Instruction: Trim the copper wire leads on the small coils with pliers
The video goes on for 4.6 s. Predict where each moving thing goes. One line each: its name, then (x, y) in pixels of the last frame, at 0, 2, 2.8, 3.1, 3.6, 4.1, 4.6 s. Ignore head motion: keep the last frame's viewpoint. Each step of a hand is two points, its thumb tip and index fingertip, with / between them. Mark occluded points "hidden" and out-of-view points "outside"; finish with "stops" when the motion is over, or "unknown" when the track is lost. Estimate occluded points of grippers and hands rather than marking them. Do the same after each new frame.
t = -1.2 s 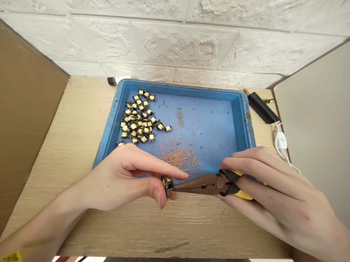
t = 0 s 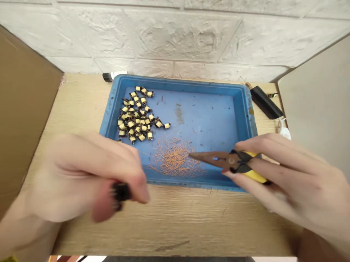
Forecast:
yellow-handled needle-nose pliers: (232, 161) (237, 157) (226, 165) (223, 165) (231, 164) (221, 161) (216, 162)
small black and yellow coil: (120, 194) (131, 196) (160, 191) (156, 200) (181, 176) (184, 181) (185, 176)
right hand: (232, 165)/(247, 178) (238, 158)/(250, 172) (224, 169)/(240, 183) (224, 167)/(240, 183) (212, 178)/(220, 185) (201, 176)/(198, 184) (200, 177)/(199, 192)

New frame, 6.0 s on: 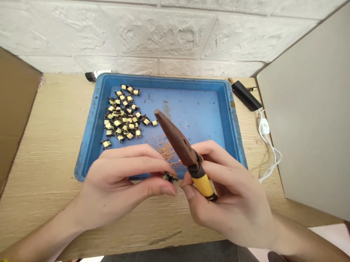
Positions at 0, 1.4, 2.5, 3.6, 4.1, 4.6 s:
yellow-handled needle-nose pliers: (189, 158) (207, 165) (208, 163) (206, 159) stops
small black and yellow coil: (170, 177) (157, 161) (157, 161) (156, 153) stops
left hand: (182, 190)/(179, 184) (169, 157)/(161, 157) (163, 159)/(162, 160) (162, 160)/(162, 148) (160, 162)/(162, 150) (161, 158)/(162, 150)
right hand: (188, 178)/(185, 196) (213, 168)/(223, 179) (213, 167)/(215, 173) (214, 159)/(219, 173) (213, 161)/(215, 170) (211, 162)/(213, 167)

